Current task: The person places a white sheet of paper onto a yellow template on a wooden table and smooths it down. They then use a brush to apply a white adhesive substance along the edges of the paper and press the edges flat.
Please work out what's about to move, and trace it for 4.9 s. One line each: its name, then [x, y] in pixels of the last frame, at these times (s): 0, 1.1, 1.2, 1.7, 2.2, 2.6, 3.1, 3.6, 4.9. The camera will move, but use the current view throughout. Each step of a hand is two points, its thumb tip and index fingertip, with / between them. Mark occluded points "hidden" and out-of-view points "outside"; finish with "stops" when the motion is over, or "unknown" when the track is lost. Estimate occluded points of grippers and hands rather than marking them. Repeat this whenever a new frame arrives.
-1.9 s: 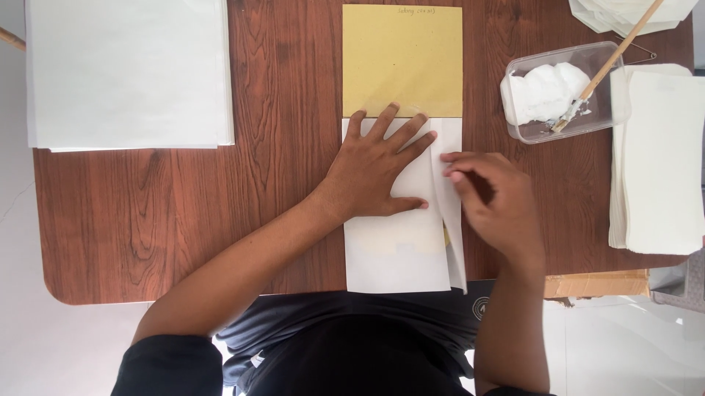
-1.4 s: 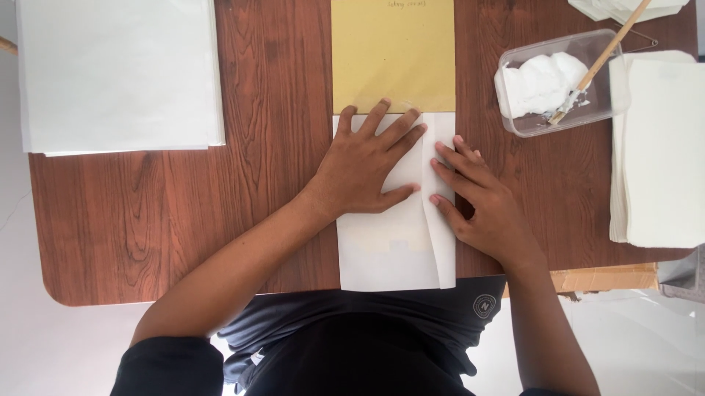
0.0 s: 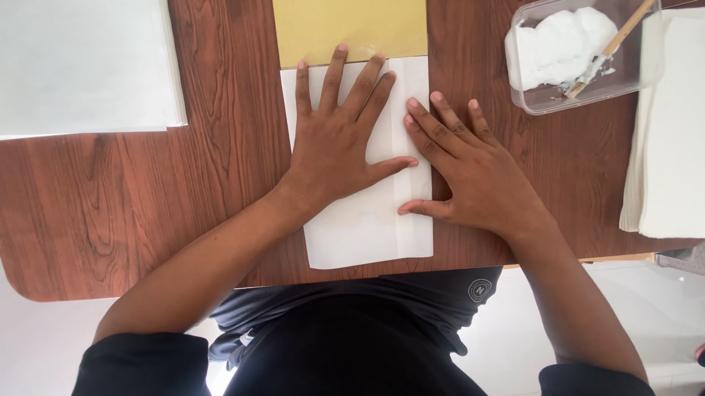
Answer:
white paper sheet: [369, 192] [367, 188] [367, 188] [366, 189] [366, 190] [365, 190] [363, 187] [364, 180] [360, 174]
left hand: [421, 162]/[392, 73] [422, 166]/[396, 68] [423, 165]/[396, 69] [421, 165]/[396, 70] [419, 168]/[395, 71] [417, 168]/[392, 72] [410, 161]/[390, 74] [363, 130]/[382, 74] [402, 135]/[381, 79]
right hand: [399, 210]/[406, 117] [416, 301]/[409, 249] [409, 306]/[406, 250] [365, 296]/[394, 210] [368, 345]/[393, 256] [384, 295]/[387, 241] [406, 110]/[394, 72] [409, 116]/[397, 82] [375, 273]/[396, 202]

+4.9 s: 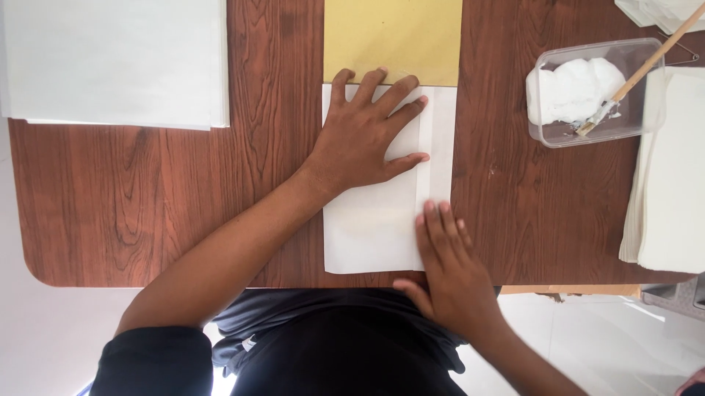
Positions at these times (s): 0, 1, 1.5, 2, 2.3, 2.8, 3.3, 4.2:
left hand: [430, 154]/[416, 103] [436, 172]/[424, 103] stops
right hand: [394, 282]/[420, 216] [398, 278]/[421, 196] [381, 370]/[398, 275] [293, 313]/[315, 235] [305, 370]/[322, 283] [336, 287]/[336, 242] [319, 293]/[327, 256] [312, 282]/[324, 228]

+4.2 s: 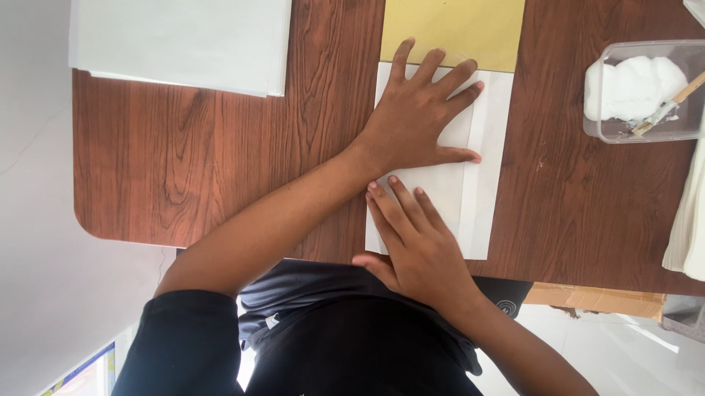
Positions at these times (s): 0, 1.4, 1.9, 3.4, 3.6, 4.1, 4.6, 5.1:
white paper sheet: [438, 174] [437, 173] [434, 172] [433, 172] [435, 169] [430, 170] [425, 169] [424, 166]
wooden glue brush: [680, 98] [680, 98] [680, 98] [680, 98] [680, 98] [680, 98] [680, 98] outside
left hand: [483, 162]/[476, 87] [486, 162]/[475, 88] [483, 165]/[475, 87] [478, 154]/[476, 86] [477, 126]/[485, 81] [474, 131]/[478, 78] [474, 133]/[479, 81] [460, 126]/[472, 81]
right hand: [354, 253]/[370, 201] [367, 339]/[375, 249] [380, 300]/[381, 260] [461, 191]/[481, 137] [458, 194]/[480, 138] [416, 283]/[455, 212] [522, 266]/[526, 219] outside

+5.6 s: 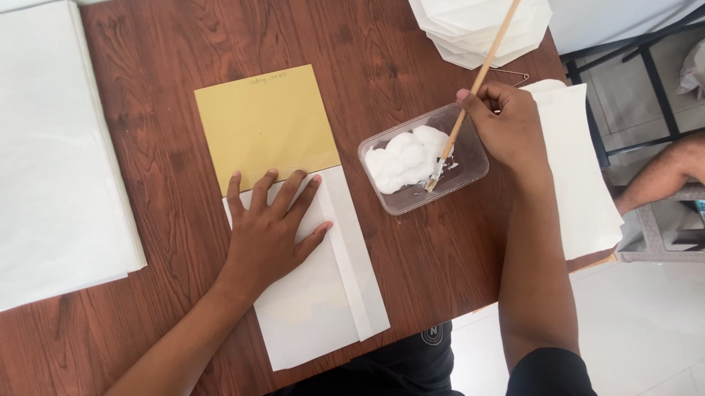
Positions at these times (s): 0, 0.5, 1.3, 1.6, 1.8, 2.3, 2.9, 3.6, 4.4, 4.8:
wooden glue brush: [477, 86] [539, 79] [559, 102] [562, 136] [501, 228] [359, 245] [402, 264] [395, 264] [426, 298] [434, 282]
left hand: [324, 225]/[315, 184] [332, 218]/[317, 179] [308, 212]/[302, 197] [307, 216]/[301, 202] [301, 221]/[298, 211] [302, 225]/[307, 203] [302, 225]/[308, 202] [302, 225]/[305, 202] [307, 233]/[304, 203] [308, 234]/[305, 202]
right hand: [463, 95]/[465, 113] [510, 89]/[510, 92] [551, 93]/[543, 98] [585, 131]/[579, 131] [506, 240]/[497, 230] [385, 262]/[361, 251] [369, 254]/[370, 245] [356, 247]/[353, 240] [373, 275]/[371, 266] [374, 271]/[367, 268]

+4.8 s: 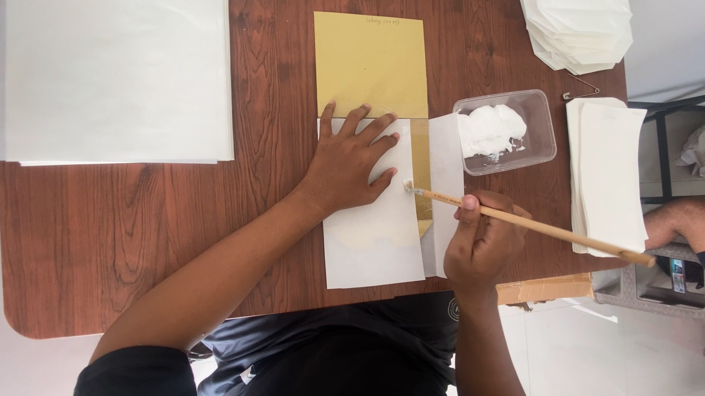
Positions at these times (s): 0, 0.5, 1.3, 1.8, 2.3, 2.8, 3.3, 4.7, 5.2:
wooden glue brush: [523, 222] [529, 232] [515, 241] [510, 265] [498, 337] [491, 355] [570, 349] [540, 320] [510, 339]
left hand: [390, 170]/[395, 141] [390, 172]/[397, 141] [388, 169]/[395, 140] [389, 172]/[395, 141] [398, 246]/[399, 137] [401, 244]/[398, 133] [402, 244]/[398, 133] [396, 245]/[392, 134] [397, 246]/[395, 134]
right hand: [476, 199]/[464, 199] [477, 202]/[465, 207] [482, 206]/[474, 210] [478, 232]/[469, 237] [510, 332]/[497, 321] [491, 338]/[463, 346] [550, 352]/[563, 365] [546, 309]/[524, 301] [511, 329]/[497, 328]

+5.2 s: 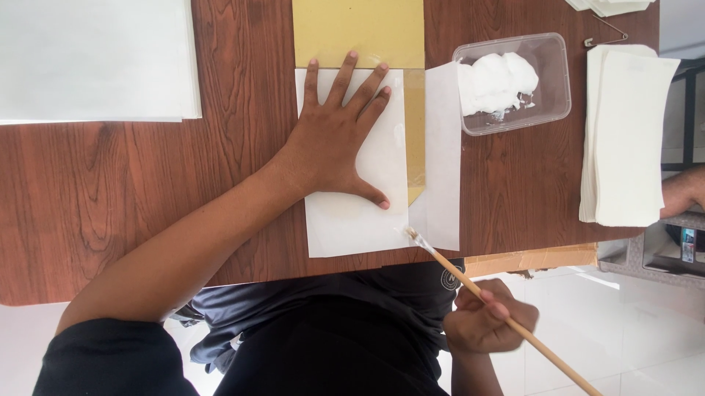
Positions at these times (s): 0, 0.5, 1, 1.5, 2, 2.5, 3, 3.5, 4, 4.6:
white paper sheet: [372, 162] [374, 162] [377, 165] [373, 167] [375, 166] [318, 163] [313, 161] [324, 154] [329, 154] [332, 169]
wooden glue brush: [504, 316] [501, 318] [607, 279] [655, 129] [653, 194] [503, 308] [453, 312] [473, 306] [490, 313] [555, 319]
yellow cardboard template: [359, 29] [359, 29] [359, 29] [359, 29] [359, 29] [294, 3] [292, 28] [301, 27] stops
left hand: [388, 216]/[388, 90] [389, 214]/[388, 88] [388, 213]/[389, 89] [389, 212]/[388, 96] [386, 215]/[386, 88] [340, 213]/[327, 84] [343, 212]/[328, 83] [343, 211]/[330, 82] [346, 210]/[331, 80] [365, 152]/[364, 127]
right hand: [506, 305]/[491, 303] [493, 301]/[479, 293] [618, 282]/[598, 271] [614, 100]/[595, 108] [653, 180]/[628, 177] [487, 317]/[506, 335] [460, 330]/[452, 308] [477, 311]/[468, 296] [503, 331]/[493, 311] [555, 297]/[593, 334]

